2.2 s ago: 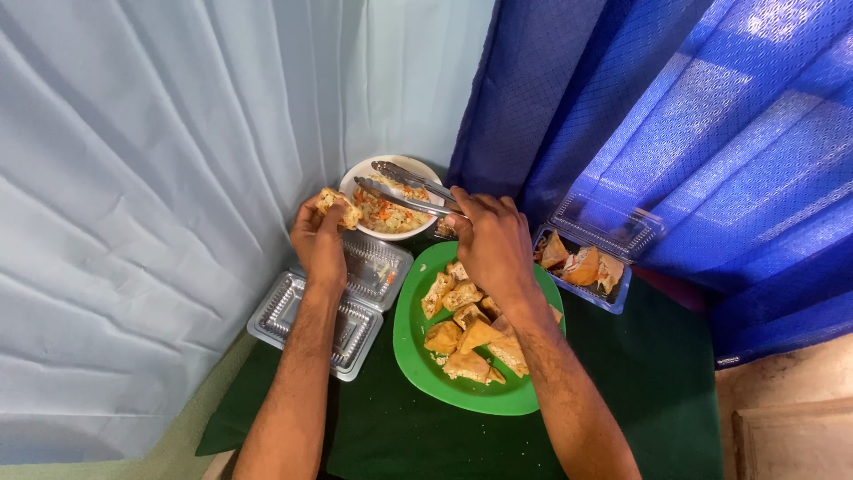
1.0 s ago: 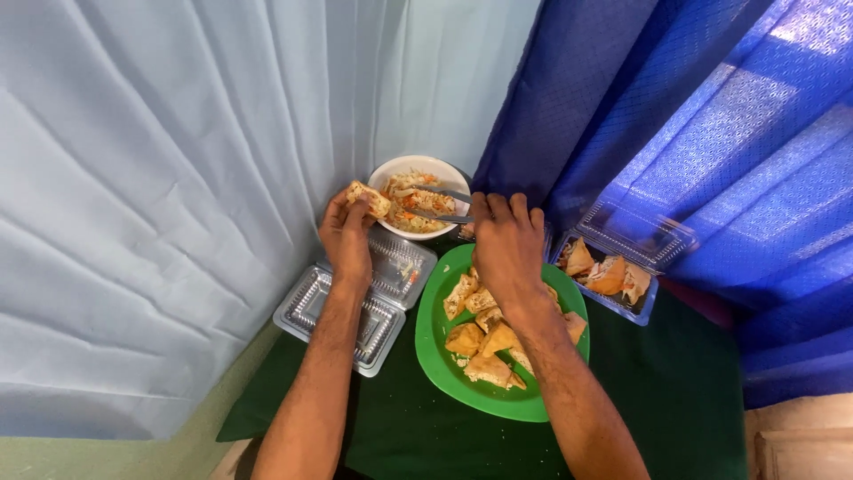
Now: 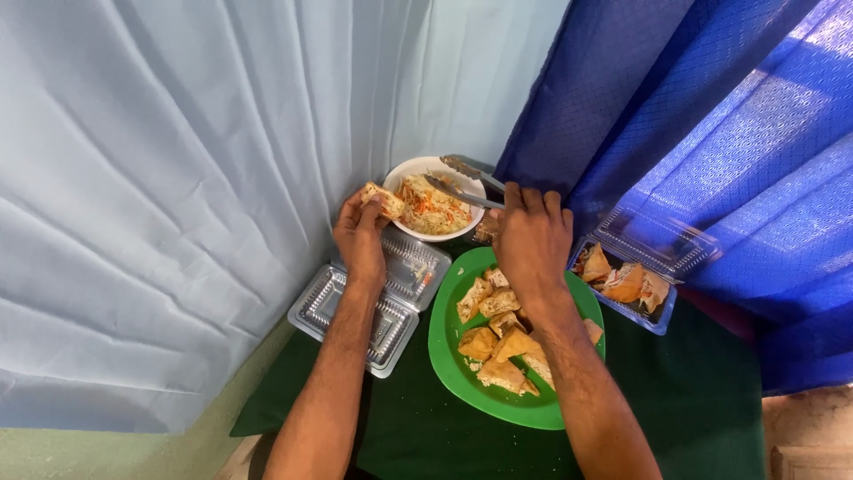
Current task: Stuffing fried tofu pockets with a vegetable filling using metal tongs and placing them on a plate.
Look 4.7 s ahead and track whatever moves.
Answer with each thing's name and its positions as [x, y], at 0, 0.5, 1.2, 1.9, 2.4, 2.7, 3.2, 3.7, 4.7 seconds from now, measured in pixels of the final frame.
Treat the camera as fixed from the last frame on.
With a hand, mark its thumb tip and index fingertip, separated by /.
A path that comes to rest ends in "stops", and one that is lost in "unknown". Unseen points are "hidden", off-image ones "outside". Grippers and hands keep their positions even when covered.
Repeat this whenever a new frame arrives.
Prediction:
metal tongs: [473, 187] [463, 214] [462, 201] [451, 203] [498, 191] [488, 192] [485, 193] [477, 198] [450, 216]
left hand: [380, 194]/[373, 186] [380, 194]/[374, 186] [379, 193]/[375, 185] [376, 193]/[375, 185] [399, 208]/[378, 190] [394, 200]/[378, 188] [385, 199]/[378, 190] [372, 194]/[376, 188] [388, 200]/[377, 190]
right hand: [493, 213]/[512, 188] [485, 236]/[495, 218] [494, 220]/[502, 201] [487, 228]/[493, 204] [523, 214]/[539, 191] [510, 211]/[522, 192] [511, 209]/[516, 195] [514, 219]/[516, 200] [485, 241]/[492, 216]

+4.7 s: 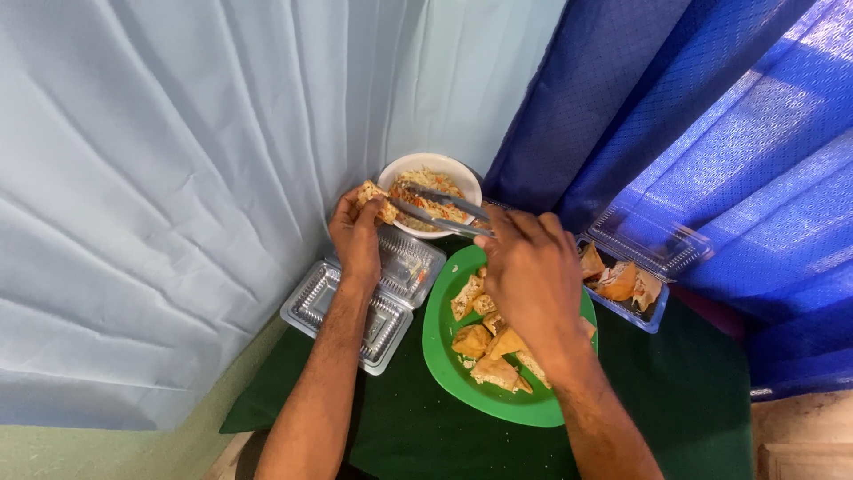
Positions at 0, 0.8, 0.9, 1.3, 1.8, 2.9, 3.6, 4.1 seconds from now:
metal tongs: [445, 212] [451, 207] [455, 206] [448, 212] [447, 211] [432, 214] [463, 192] [481, 201]
left hand: [382, 195]/[372, 185] [390, 190]/[374, 184] [390, 192]/[372, 185] [384, 195]/[370, 186] [386, 200]/[372, 189] [358, 191]/[365, 191] [378, 202]/[372, 186] [382, 199]/[371, 186]
right hand: [480, 237]/[488, 212] [475, 229]/[486, 206] [479, 227]/[491, 206] [480, 228]/[471, 211] [488, 226]/[471, 210] [472, 230]/[473, 213] [504, 218]/[512, 197] [507, 222]/[518, 203]

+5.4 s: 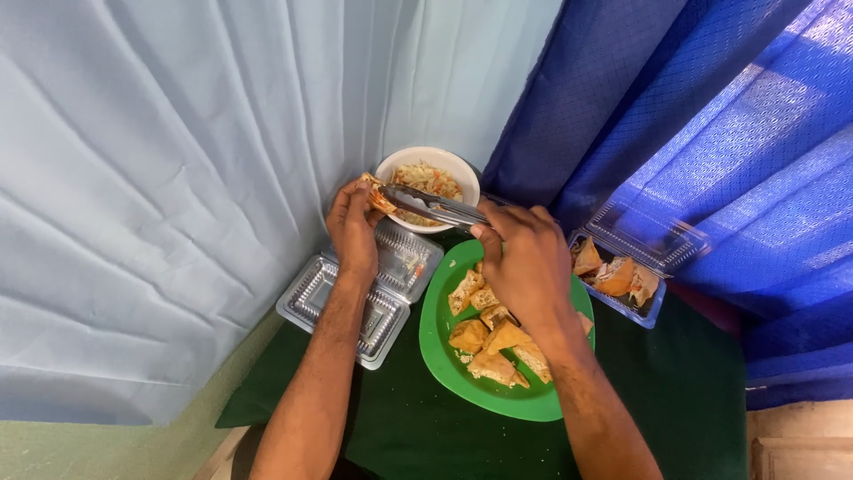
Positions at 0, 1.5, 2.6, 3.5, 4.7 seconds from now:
metal tongs: [437, 207] [454, 201] [434, 205] [447, 198] [478, 197]
right hand: [473, 223]/[477, 204] [482, 222]/[487, 205] [474, 224]/[476, 204] [481, 222]/[488, 196] [504, 219]/[514, 201]

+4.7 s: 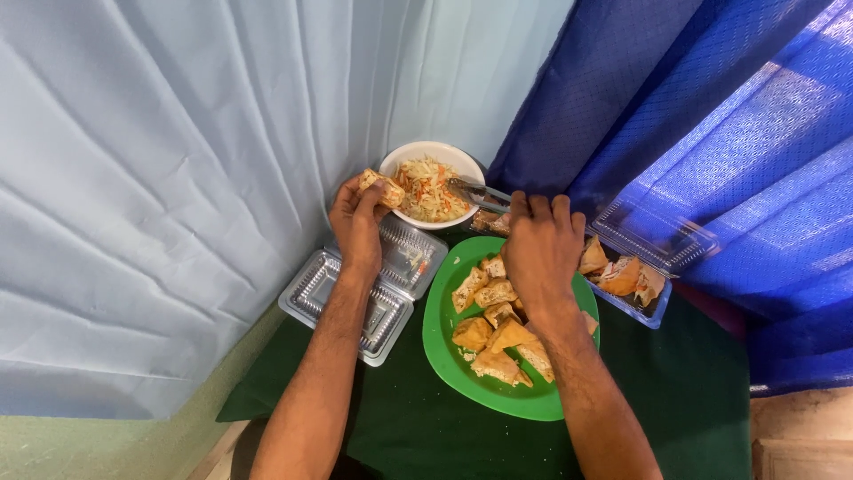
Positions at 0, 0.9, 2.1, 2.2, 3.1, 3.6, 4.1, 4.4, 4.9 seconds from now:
metal tongs: [482, 195] [450, 193] [487, 195] [485, 195] [464, 185] [440, 198] [441, 188] [455, 183] [459, 194]
right hand: [508, 217]/[519, 199] [491, 217]/[497, 199] [527, 211]/[524, 195] [527, 213]/[520, 196] [510, 209]/[513, 191] [478, 218]/[485, 199] [483, 217]/[491, 193] [498, 212]/[507, 188] [497, 219]/[504, 194]

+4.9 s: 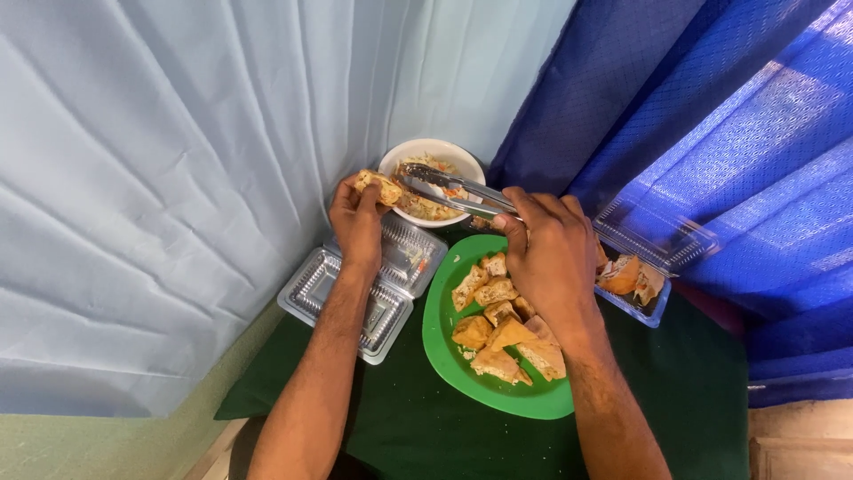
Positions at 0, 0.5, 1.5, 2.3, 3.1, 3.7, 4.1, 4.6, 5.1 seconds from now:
metal tongs: [460, 192] [459, 196] [454, 196] [473, 182] [454, 198] [457, 184] [438, 196] [479, 177] [476, 192]
left hand: [376, 182]/[372, 175] [375, 178]/[374, 175] [384, 184]/[374, 172] [385, 177]/[372, 171] [388, 173]/[372, 170] [375, 172]/[370, 170] [363, 170]/[370, 173] [386, 177]/[372, 172] [385, 174]/[373, 171]
right hand: [498, 217]/[505, 192] [497, 218]/[504, 194] [491, 217]/[498, 195] [510, 207]/[521, 185] [487, 214]/[486, 202] [501, 209]/[503, 188] [479, 219]/[481, 196] [517, 201]/[528, 180] [501, 210]/[511, 192]

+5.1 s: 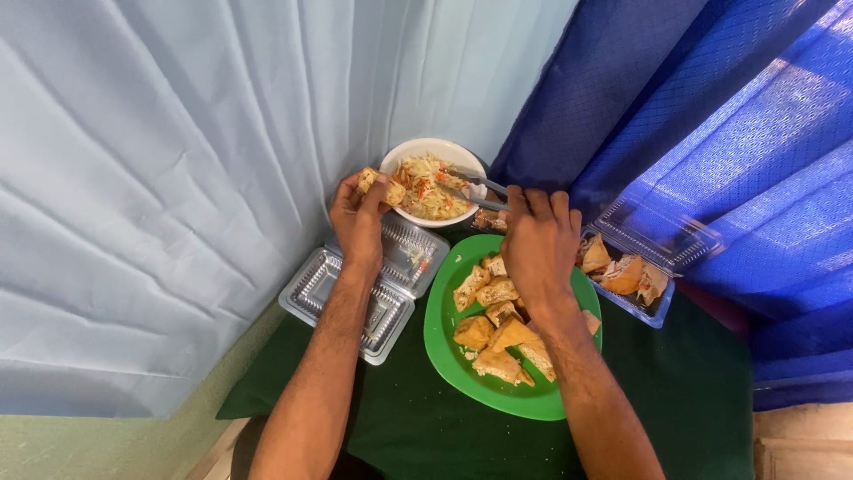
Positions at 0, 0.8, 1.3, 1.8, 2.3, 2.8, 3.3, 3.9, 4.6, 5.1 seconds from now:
metal tongs: [477, 191] [463, 184] [430, 197] [446, 182] [458, 181] [460, 181] [473, 180] [496, 177] [488, 179] [488, 173]
left hand: [386, 174]/[374, 171] [360, 168]/[370, 172] [362, 166]/[373, 174] [372, 170]/[374, 174] [387, 189]/[375, 172] [375, 181]/[372, 173] [386, 179]/[373, 170] [380, 177]/[372, 172] [398, 178]/[373, 170] [376, 170]/[372, 169]
right hand: [502, 209]/[512, 191] [507, 208]/[510, 187] [472, 217]/[476, 197] [494, 210]/[498, 186] [502, 207]/[508, 184] [501, 208]/[506, 184] [512, 203]/[518, 183] [523, 199]/[538, 181] [516, 202]/[532, 182] [522, 197]/[535, 177]

